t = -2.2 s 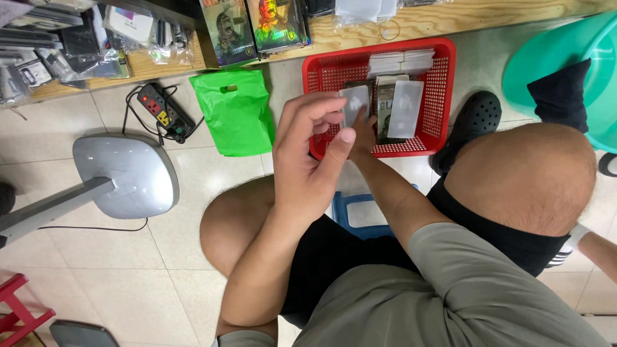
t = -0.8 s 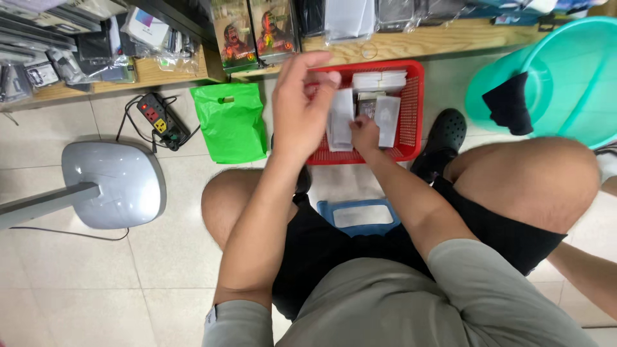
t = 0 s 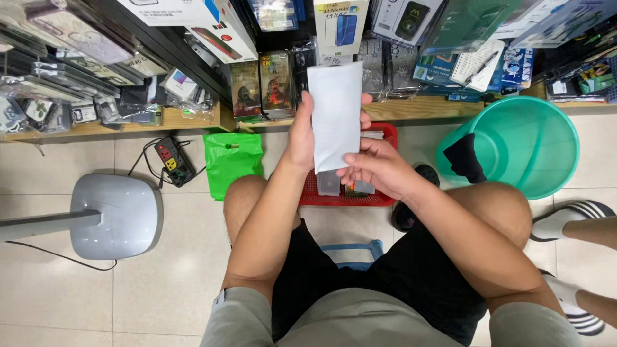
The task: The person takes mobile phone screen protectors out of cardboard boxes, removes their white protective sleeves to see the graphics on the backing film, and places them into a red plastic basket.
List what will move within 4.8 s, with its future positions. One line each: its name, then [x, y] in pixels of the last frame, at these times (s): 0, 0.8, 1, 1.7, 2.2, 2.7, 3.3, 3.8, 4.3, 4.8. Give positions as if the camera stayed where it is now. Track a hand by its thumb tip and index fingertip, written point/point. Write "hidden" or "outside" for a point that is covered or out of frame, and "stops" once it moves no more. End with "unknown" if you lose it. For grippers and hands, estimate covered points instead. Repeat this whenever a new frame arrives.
white paper sleeve: [335, 116] [353, 136] [386, 177] [381, 195] [368, 214] [349, 197] [338, 189] [352, 202] [338, 195] [325, 185]
black screen protector with gorilla graphic: hidden [358, 75] [412, 123] [425, 122] [381, 159] [373, 152] [344, 131] [374, 150] [355, 138] [335, 121]
left hand: [304, 95]/[364, 99] [322, 107]/[386, 121] [358, 132]/[420, 181] [368, 151]/[422, 173] [353, 135]/[407, 148] [347, 141]/[388, 145] [311, 120]/[363, 117] [350, 141]/[388, 141] [328, 127]/[359, 120] [303, 110]/[359, 116]
right hand: [346, 159]/[339, 156] [408, 128]/[389, 103] [454, 139]/[396, 88] [489, 80]/[448, 52] [421, 118]/[389, 101] [400, 159]/[394, 100] [358, 208]/[336, 167] [393, 161]/[396, 105] [352, 190]/[338, 138] [341, 215]/[318, 177]

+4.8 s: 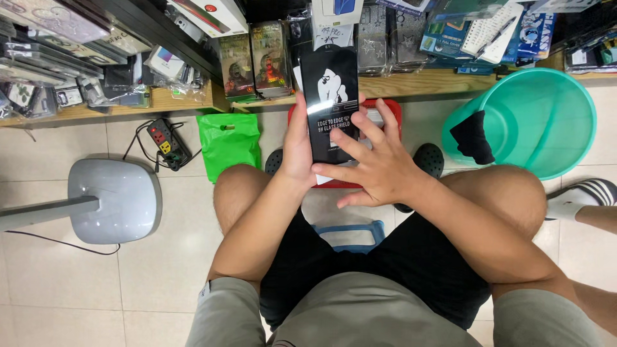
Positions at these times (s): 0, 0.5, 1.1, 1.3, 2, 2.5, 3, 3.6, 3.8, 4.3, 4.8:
white paper sleeve: [322, 177] [337, 172] [346, 180] [334, 176] [320, 160] [336, 84] [350, 92] [346, 120] [326, 113] [339, 118] [333, 116]
black screen protector with gorilla graphic: [332, 106] [342, 110] [361, 123] [342, 118] [317, 97] [362, 117] [371, 121] [417, 103] [455, 101] [449, 109] [440, 103]
left hand: [295, 94]/[359, 99] [309, 101]/[360, 97] [333, 110]/[359, 106] [312, 91]/[355, 89] [281, 75]/[341, 70] [332, 96]/[363, 89] [350, 109]/[360, 87] [336, 99]/[347, 83] [302, 87]/[337, 85] [332, 96]/[352, 86] [321, 98]/[326, 88]
right hand: [339, 208]/[314, 168] [372, 168]/[352, 114] [368, 159]/[356, 95] [348, 187]/[326, 138] [352, 194]/[328, 153] [363, 171]/[353, 118] [386, 125]/[407, 62] [473, 68]/[431, 32] [525, 51]/[456, 24] [514, 56]/[455, 33] [507, 51]/[444, 24]

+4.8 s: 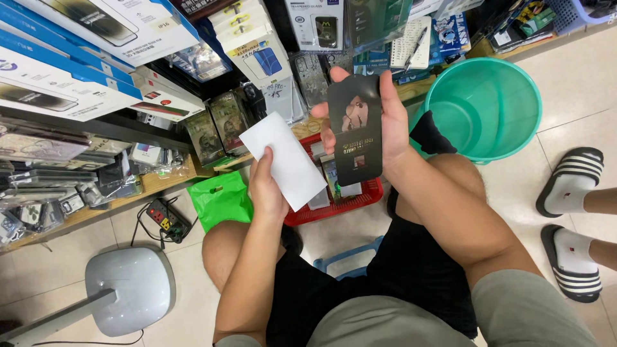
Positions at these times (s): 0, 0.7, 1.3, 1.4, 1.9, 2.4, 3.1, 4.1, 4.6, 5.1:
white paper sleeve: [284, 161] [287, 161] [293, 159] [292, 160] [295, 152] [303, 146] [317, 157] [320, 170] [302, 145] [357, 178]
black screen protector with gorilla graphic: [356, 129] [357, 133] [351, 122] [353, 129] [354, 119] [357, 97] [334, 123] [309, 129] hidden hidden
left hand: [267, 150]/[273, 140] [269, 151]/[277, 145] [277, 151]/[285, 142] [277, 151]/[285, 144] [293, 154]/[294, 158] [293, 156]/[294, 159] [319, 155]/[316, 153] [311, 151]/[314, 156] [276, 142]/[273, 131] [276, 151]/[272, 141]
right hand: [389, 76]/[333, 71] [388, 80]/[334, 79] [379, 71]/[330, 72] [382, 78]/[330, 82] [388, 74]/[342, 58] [398, 58]/[371, 39] [349, 82]/[358, 63] [325, 109]/[301, 117] [311, 139]/[310, 134] [365, 176]/[365, 174]

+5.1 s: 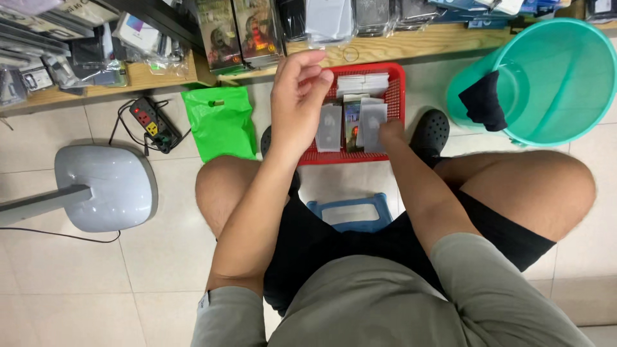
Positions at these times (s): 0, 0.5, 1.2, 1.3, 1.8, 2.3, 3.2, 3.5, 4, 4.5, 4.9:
white paper sleeve: [373, 126] [360, 127] [361, 134] stops
white paper sleeve: [329, 128] [329, 128] [329, 115] [329, 114] [313, 95] [356, 150] [369, 146] [456, 233] [455, 226] [415, 248] [391, 221]
black screen protector with gorilla graphic: hidden hidden hidden hidden hidden hidden [344, 28] [420, 97] [502, 71] [391, 137] [373, 120]
left hand: [328, 74]/[325, 58] [333, 70]/[330, 54] [305, 77]/[299, 59] [303, 77]/[298, 59] [291, 67]/[281, 45] [312, 59]/[387, 68] [315, 72]/[381, 77] [368, 104]/[441, 142] [389, 129]/[445, 150] [355, 99]/[427, 119] [339, 97]/[401, 97]
right hand: [385, 127]/[384, 125] [370, 123]/[373, 121] [323, 140]/[339, 120] [324, 140]/[339, 120] [321, 106]/[325, 101] [351, 122]/[346, 125] [386, 120]/[382, 104] [476, 116]/[393, 57] outside [447, 89]/[394, 67] [436, 125]/[421, 49]

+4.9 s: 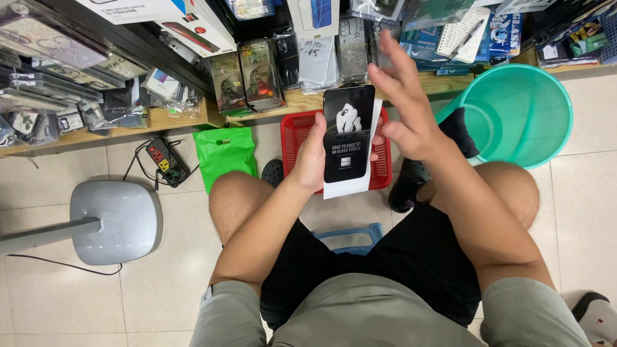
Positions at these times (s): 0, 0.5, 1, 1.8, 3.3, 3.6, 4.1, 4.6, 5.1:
white paper sleeve: [347, 187] [335, 182] [334, 179] [332, 184] [360, 93] [326, 101] [333, 96] [329, 124] [327, 123]
black screen protector with gorilla graphic: [348, 134] [331, 124] [326, 121] [331, 128] [342, 103] [348, 96] [352, 91] [365, 88] [366, 89]
left hand: [318, 115]/[370, 116] [300, 106]/[345, 97] [302, 109]/[339, 93] [305, 108]/[341, 92] [321, 108]/[341, 96] [334, 113]/[337, 105] [330, 109]/[333, 106] [303, 107]/[304, 111] [312, 116]/[321, 99]
right hand: [387, 126]/[369, 71] [352, 179]/[329, 131] [353, 189]/[335, 146] [333, 178]/[313, 126] [340, 143]/[369, 77] [346, 142]/[364, 77] [347, 140]/[363, 82] [406, 115]/[367, 91] [392, 103]/[373, 77]

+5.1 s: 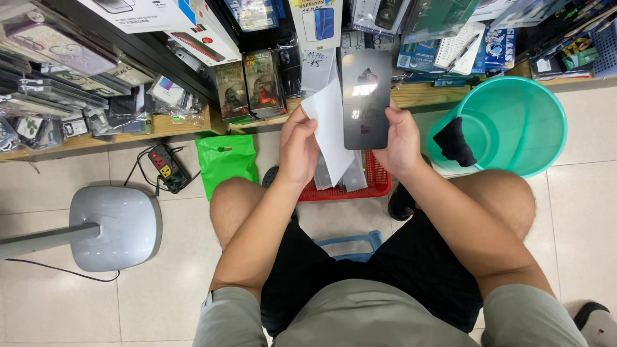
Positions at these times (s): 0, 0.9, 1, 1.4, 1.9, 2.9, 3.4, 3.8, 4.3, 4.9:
white paper sleeve: [329, 131] [329, 127] [336, 128] [346, 94] [355, 104] [375, 139] [355, 141] [345, 128] [343, 150] [321, 113]
black screen protector with gorilla graphic: [366, 99] [402, 112] [401, 112] [415, 91] [425, 82] [371, 99] hidden hidden hidden hidden
left hand: [315, 124]/[323, 108] [297, 123]/[300, 118] [305, 122]/[306, 120] [331, 120]/[322, 132] [341, 131]/[340, 143] [349, 125]/[344, 126] [339, 115]/[336, 116] [327, 106]/[312, 88] [314, 111]/[304, 94] [290, 102]/[283, 90]
right hand: [392, 113]/[373, 88] [445, 89]/[381, 91] [447, 89]/[380, 86] [454, 70]/[393, 76] [452, 89]/[457, 32] [387, 102]/[381, 81] [357, 125]/[355, 110] [367, 127]/[361, 122] [369, 167]/[367, 162] [318, 173]/[325, 171]

